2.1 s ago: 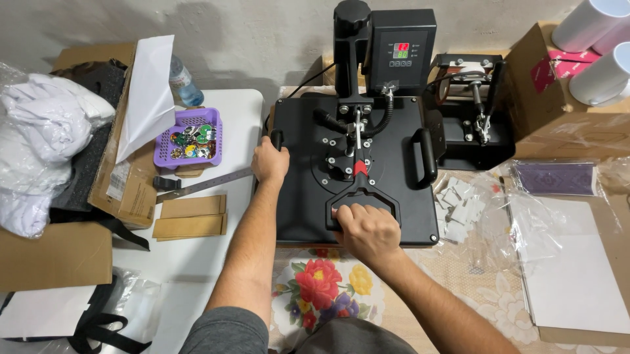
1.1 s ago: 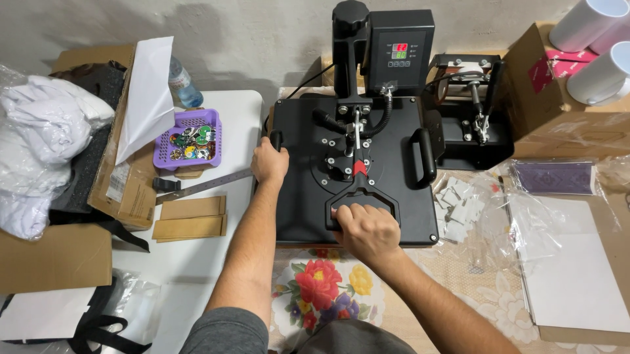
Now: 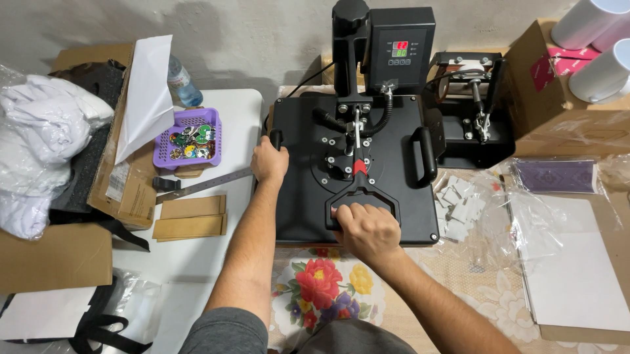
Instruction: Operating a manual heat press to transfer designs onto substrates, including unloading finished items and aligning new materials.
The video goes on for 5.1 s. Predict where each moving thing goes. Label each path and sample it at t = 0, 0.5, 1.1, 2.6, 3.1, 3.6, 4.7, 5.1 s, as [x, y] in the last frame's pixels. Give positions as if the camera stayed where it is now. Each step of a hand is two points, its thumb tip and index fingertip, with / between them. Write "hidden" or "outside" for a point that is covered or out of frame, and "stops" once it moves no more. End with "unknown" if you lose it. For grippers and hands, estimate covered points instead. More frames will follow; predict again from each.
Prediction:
right hand: [344, 218]/[350, 225] [340, 211]/[350, 222] [339, 210]/[349, 223] [342, 206]/[354, 208] stops

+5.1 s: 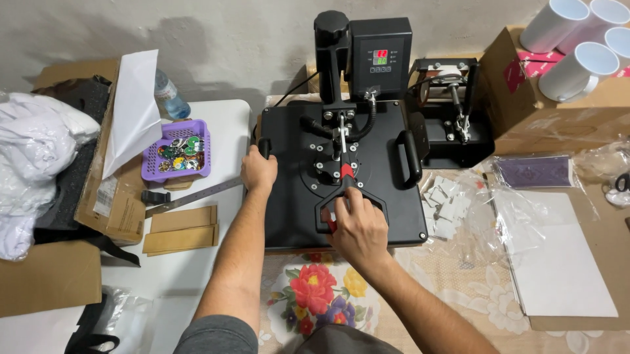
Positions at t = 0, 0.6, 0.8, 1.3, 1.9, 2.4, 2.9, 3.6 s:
right hand: [334, 211]/[343, 211] [330, 212]/[346, 216] [331, 215]/[343, 214] [340, 221]/[344, 214] stops

